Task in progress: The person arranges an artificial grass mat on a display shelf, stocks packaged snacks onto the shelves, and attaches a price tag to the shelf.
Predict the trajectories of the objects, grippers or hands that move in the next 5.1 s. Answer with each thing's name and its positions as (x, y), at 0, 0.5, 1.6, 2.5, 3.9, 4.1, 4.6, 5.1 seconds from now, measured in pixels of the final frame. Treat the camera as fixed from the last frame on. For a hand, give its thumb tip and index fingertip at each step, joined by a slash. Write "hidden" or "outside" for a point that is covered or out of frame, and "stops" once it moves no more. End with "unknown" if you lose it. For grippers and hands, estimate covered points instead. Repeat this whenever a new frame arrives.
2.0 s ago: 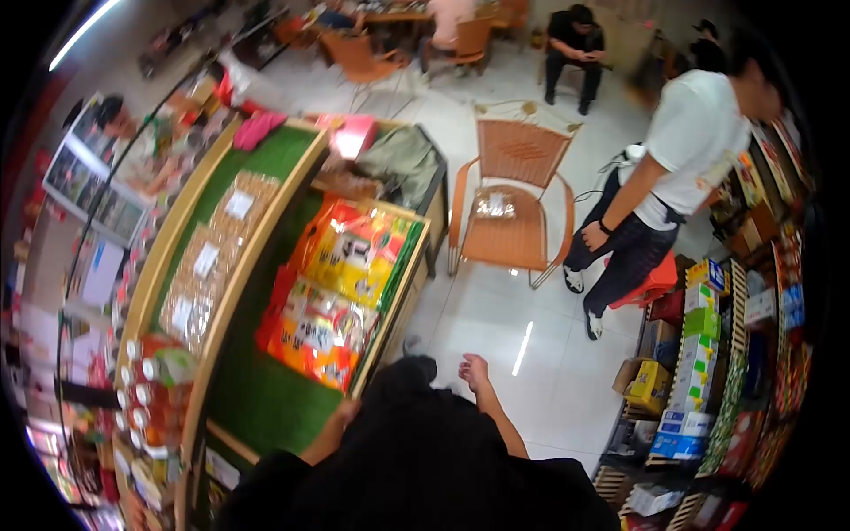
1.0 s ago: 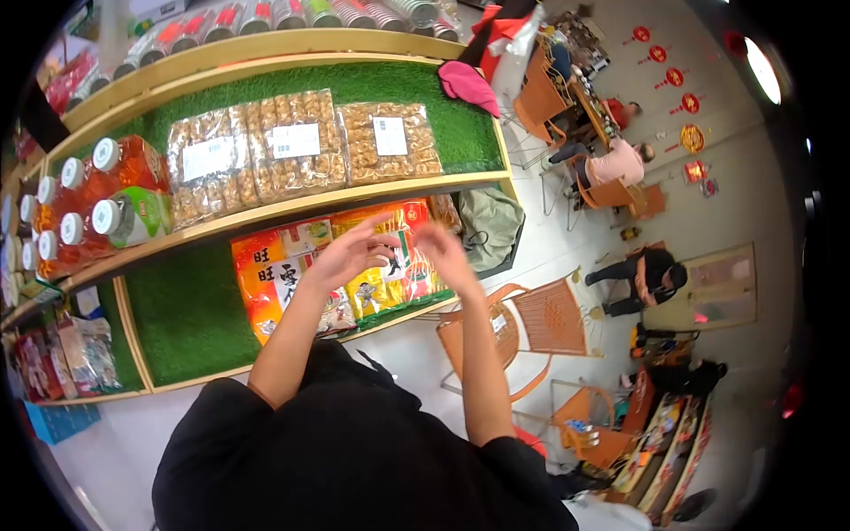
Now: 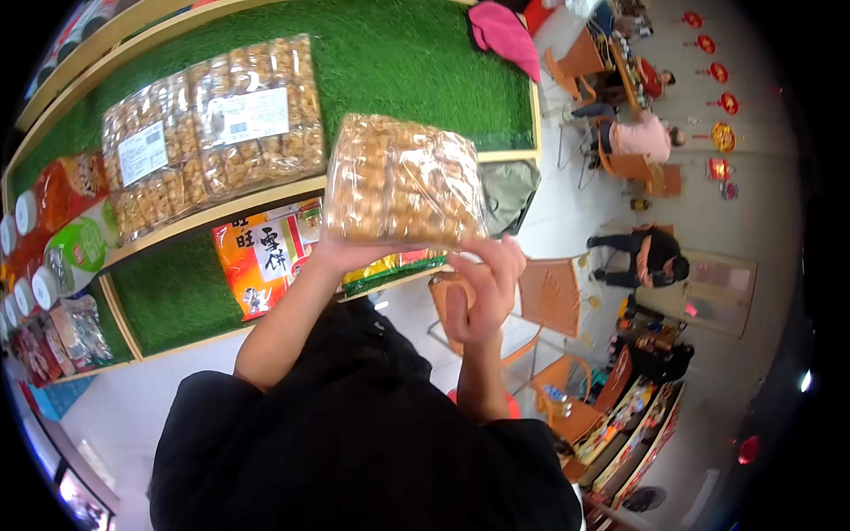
clear pack of golden pastry squares: (404, 183) (435, 293) (502, 321) (501, 312) hidden hidden hidden hidden
clear pack of golden pastry squares: (491, 283) (491, 283) (491, 283) (508, 284) hidden hidden hidden hidden
left hand: (355, 176)/(407, 178) (421, 252)/(436, 268) (504, 307)/(497, 307) (514, 286)/(518, 277) (500, 255)/(493, 250) (506, 257)/(499, 252) stops
right hand: (450, 281)/(452, 252) (496, 319)/(504, 306) (525, 333)/(528, 336) (524, 324)/(526, 321) (533, 329)/(528, 327) (532, 328)/(529, 326) (524, 325)/(521, 326) (532, 323)/(530, 326)

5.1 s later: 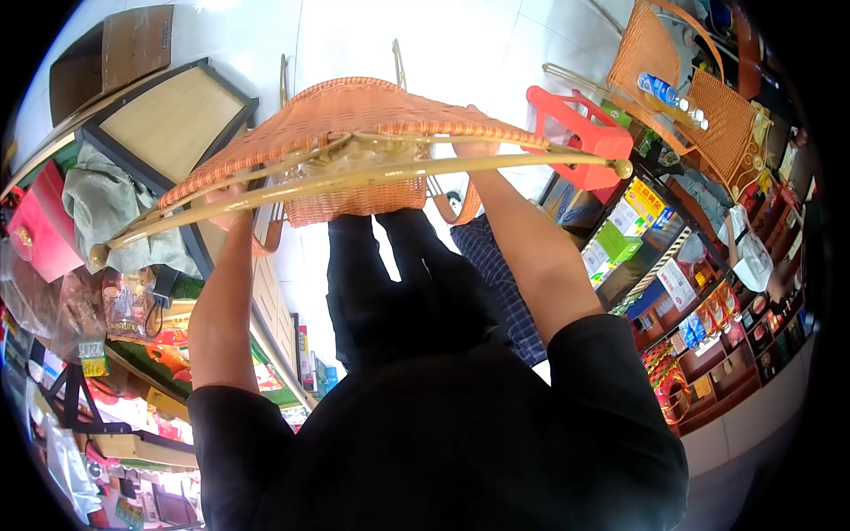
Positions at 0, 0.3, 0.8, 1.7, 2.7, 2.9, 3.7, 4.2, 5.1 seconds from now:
clear pack of golden pastry squares: hidden (393, 156) (391, 139) (388, 149) stops
orange wicker armchair: (353, 149) (354, 150) (348, 150) (346, 180) (344, 142) stops
left hand: (236, 171)/(223, 183) (226, 177)/(221, 183) (227, 178)/(222, 187) (237, 203)/(224, 199) (343, 364)/(345, 355) (347, 361)/(350, 364) (334, 389)/(338, 389) stops
right hand: (451, 119)/(455, 120) (455, 117)/(464, 117) (457, 110)/(467, 114) (470, 164)/(482, 148) (413, 318)/(412, 313) (398, 339)/(397, 335) (393, 371)/(391, 366) (447, 369)/(445, 367) (435, 356)/(433, 352)

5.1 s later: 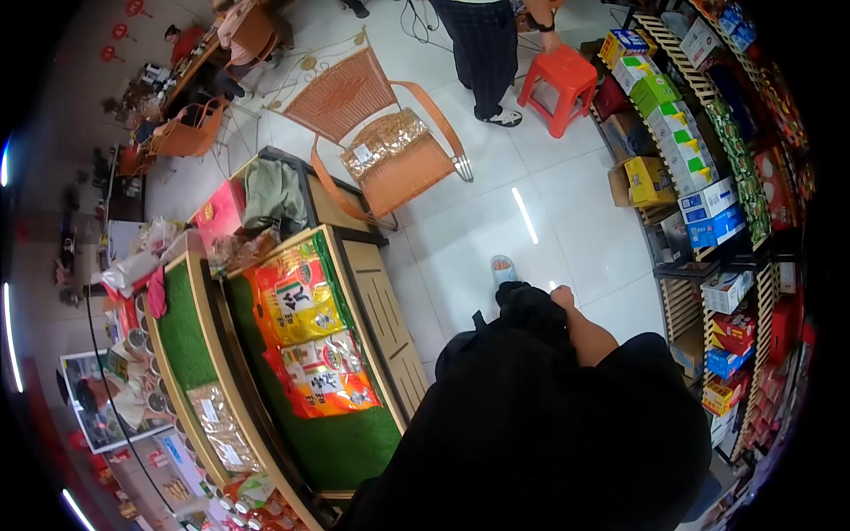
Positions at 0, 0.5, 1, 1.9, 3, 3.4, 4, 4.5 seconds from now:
left hand: (437, 399)/(441, 403) (392, 289)/(397, 287) (358, 303)/(364, 301) (345, 185)/(346, 187) (380, 277)/(385, 278) (377, 262)/(384, 262) (372, 301)/(380, 303) (374, 262)/(380, 259)
right hand: (554, 291)/(555, 295) (475, 145)/(484, 130) (444, 75)/(450, 83) (473, 10)/(461, 17) (460, 32)/(448, 39) (471, 7)/(464, 11) (453, 34)/(455, 37) (442, 175)/(449, 180)

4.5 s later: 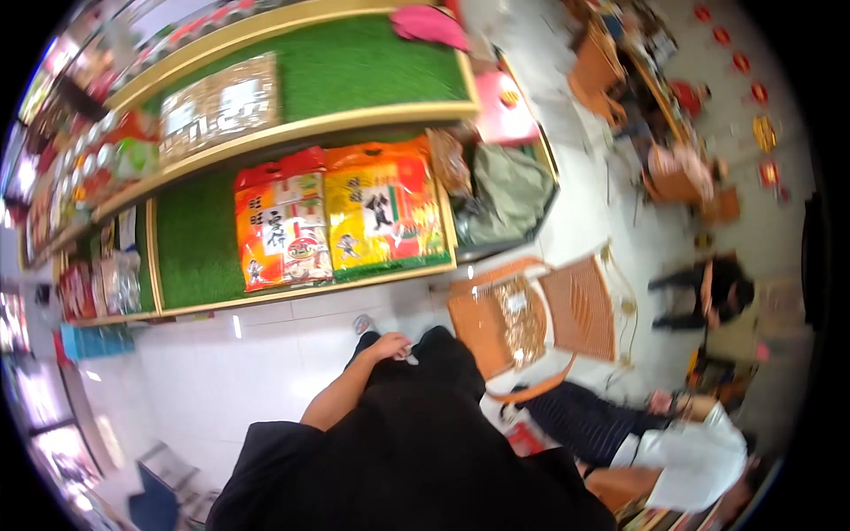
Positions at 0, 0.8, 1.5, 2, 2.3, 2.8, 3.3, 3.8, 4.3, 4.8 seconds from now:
clear pack of golden pastry squares: (243, 97) (243, 97) (234, 82) (348, 247) (373, 344) (414, 401) (459, 356) (464, 325) (485, 315) (483, 319)
left hand: (404, 340)/(407, 343) (209, 154)/(204, 147) (219, 115)/(215, 108) (306, 247)/(321, 244) (356, 334)/(360, 333) (413, 411)/(416, 391) (465, 337)/(458, 338) (469, 309)/(458, 300) (485, 304)/(486, 294) (475, 307)/(478, 300)
right hand: (472, 396)/(466, 401) (290, 89)/(300, 75) (228, 105)/(252, 75) (352, 285)/(376, 279) (389, 365)/(398, 363) (415, 420)/(410, 412) (460, 377)/(453, 371) (464, 329)/(458, 329) (476, 314)/(474, 314) (478, 322)/(474, 327)

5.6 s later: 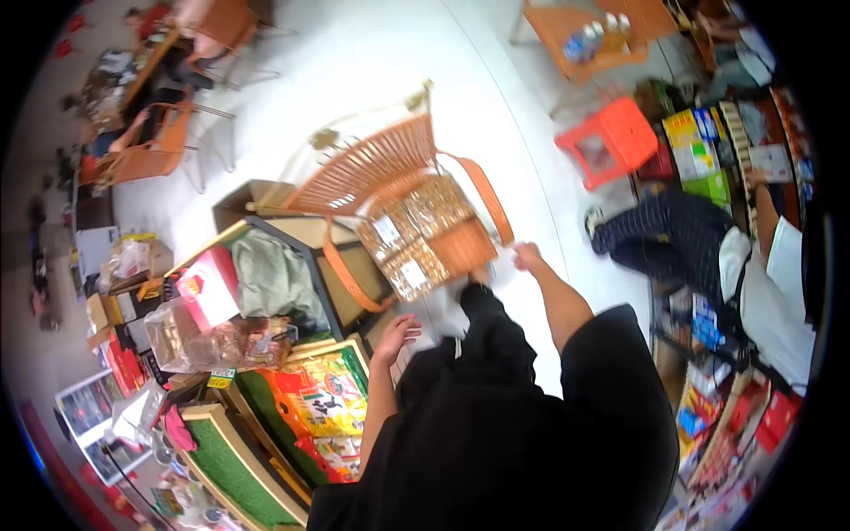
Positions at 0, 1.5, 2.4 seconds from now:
left hand: (405, 321)/(410, 317) outside outside
right hand: (512, 245)/(513, 251) (375, 372)/(378, 370) (342, 426)/(345, 429)

